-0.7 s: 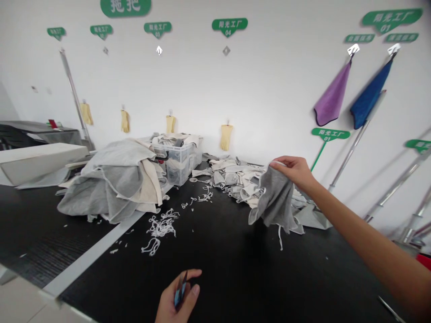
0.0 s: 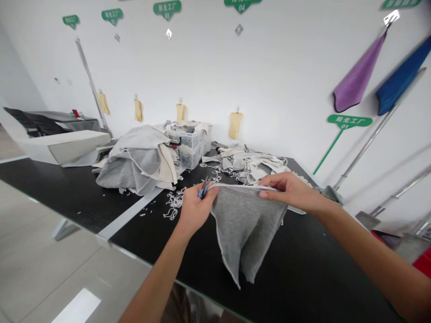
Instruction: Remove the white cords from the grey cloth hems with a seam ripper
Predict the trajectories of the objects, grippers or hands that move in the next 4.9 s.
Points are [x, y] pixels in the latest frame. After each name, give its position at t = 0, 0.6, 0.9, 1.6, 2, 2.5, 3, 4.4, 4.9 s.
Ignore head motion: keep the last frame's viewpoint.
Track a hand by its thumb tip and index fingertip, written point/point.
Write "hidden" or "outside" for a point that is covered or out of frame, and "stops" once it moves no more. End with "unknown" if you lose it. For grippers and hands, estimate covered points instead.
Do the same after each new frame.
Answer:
grey cloth with white hem: [246, 226] [247, 215] [242, 214] [261, 236] [256, 257] [262, 257] [262, 257] [252, 263] [253, 264]
blue thread snips: [203, 190] [179, 174] [172, 171] [199, 189] [206, 194] [220, 242] [218, 266] [192, 273] [194, 272]
left hand: [216, 187]/[215, 198] [194, 169]/[194, 177] [187, 166]/[187, 174] unknown
right hand: [260, 197]/[260, 197] [296, 211]/[290, 212] [317, 219]/[306, 213] [366, 225]/[373, 235] [292, 225]/[296, 227] [322, 254]/[320, 249] [325, 276]/[319, 269] [286, 227]/[280, 221] [289, 229]/[283, 221]

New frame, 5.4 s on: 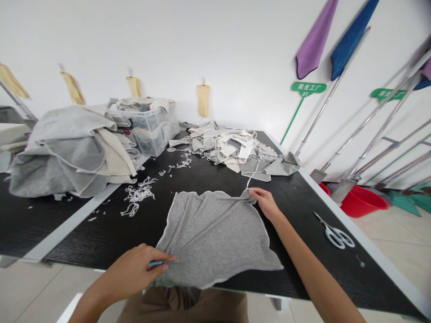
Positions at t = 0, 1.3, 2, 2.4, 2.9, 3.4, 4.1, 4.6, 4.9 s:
grey cloth with white hem: [215, 240] [220, 243] [224, 243] [225, 241] [223, 242] [222, 242] [221, 242] [219, 239] [219, 239]
blue thread snips: [157, 264] [216, 198] [243, 189] [246, 192] [246, 191] [247, 193] [247, 192] [245, 193] [242, 193]
left hand: [164, 266]/[173, 259] [223, 196]/[228, 191] [248, 191]/[247, 183] [251, 194]/[252, 186] [253, 194]/[252, 190] [254, 195]/[254, 192] [255, 194]/[255, 190] [251, 195]/[250, 193] [246, 197]/[246, 193]
right hand: [250, 192]/[248, 191] [252, 191]/[250, 192] [257, 190]/[255, 191] [257, 189]/[256, 191] [257, 189]/[256, 192] [257, 189]/[257, 192] [260, 188]/[259, 191] stops

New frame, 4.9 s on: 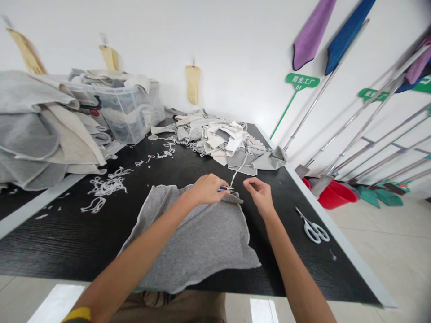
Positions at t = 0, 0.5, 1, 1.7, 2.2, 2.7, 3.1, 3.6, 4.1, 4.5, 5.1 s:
grey cloth with white hem: [199, 239] [199, 239] [199, 239] [199, 239] [199, 239] [199, 239] [199, 239] [204, 228] stops
blue thread snips: [225, 188] [175, 232] [97, 289] [88, 303] [86, 313] [37, 305] [52, 316] [83, 309] [64, 319] outside outside
left hand: [228, 192]/[229, 188] [187, 230]/[191, 221] [115, 279]/[126, 259] [104, 296]/[115, 272] [104, 306]/[114, 281] [40, 302]/[66, 274] [77, 305]/[85, 285] [104, 296]/[113, 294] [93, 298]/[104, 296] [90, 311]/[92, 315] [96, 306]/[96, 313]
right hand: [245, 182]/[244, 185] [243, 183]/[243, 184] [159, 165]/[158, 168] [98, 177]/[94, 178] [117, 171]/[102, 164] [151, 198]/[133, 194] [125, 260]/[111, 249] [128, 259]/[117, 244] [127, 259]/[116, 245] [127, 256]/[117, 245] [124, 254]/[114, 248]

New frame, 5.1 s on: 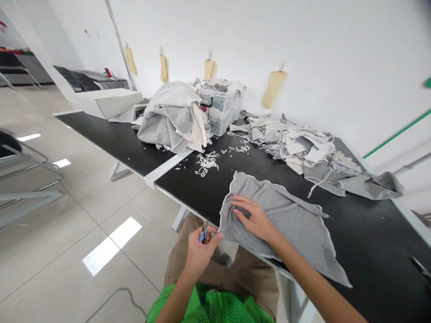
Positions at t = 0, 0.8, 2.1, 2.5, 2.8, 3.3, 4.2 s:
grey cloth with white hem: [283, 224] [272, 221] [270, 212] [270, 212] [271, 210] [272, 208] [277, 206]
blue thread snips: [203, 233] [203, 228] [214, 224] [215, 225] [218, 223] stops
left hand: [221, 232]/[216, 238] [218, 227]/[219, 230] [219, 226]/[221, 215] stops
right hand: [236, 210]/[229, 204] [222, 225]/[220, 227] [228, 221]/[228, 220] stops

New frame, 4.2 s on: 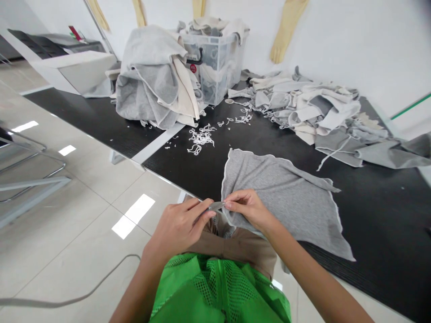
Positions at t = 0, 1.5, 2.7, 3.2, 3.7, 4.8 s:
blue thread snips: [213, 207] [215, 206] [205, 205] [209, 206] [208, 206] [191, 195]
left hand: [211, 213]/[214, 202] [213, 211]/[216, 203] [210, 207]/[214, 196] [213, 208]/[217, 201] [213, 208]/[217, 202] [193, 193]/[199, 193]
right hand: [224, 205]/[223, 205] [225, 205]/[223, 203] [224, 202]/[222, 202] [223, 203]/[223, 203] [223, 203]/[225, 203] [223, 195]/[219, 195]

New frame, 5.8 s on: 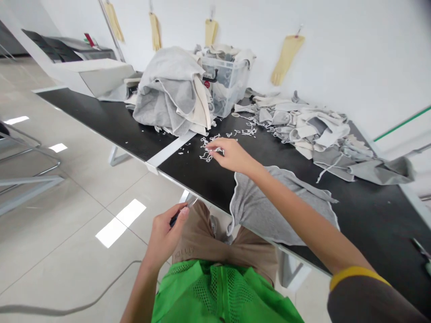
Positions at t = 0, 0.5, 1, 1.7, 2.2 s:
blue thread snips: [182, 212] [188, 214] [186, 217] [180, 218] [175, 218]
left hand: [188, 208]/[191, 205] [193, 213]/[196, 210] [192, 215]/[196, 212] [186, 215]/[189, 212] [180, 214]/[185, 212]
right hand: [214, 156]/[207, 154] [245, 215]/[244, 214] [246, 210]/[243, 214] [259, 171]/[260, 177] [207, 137]/[204, 136]

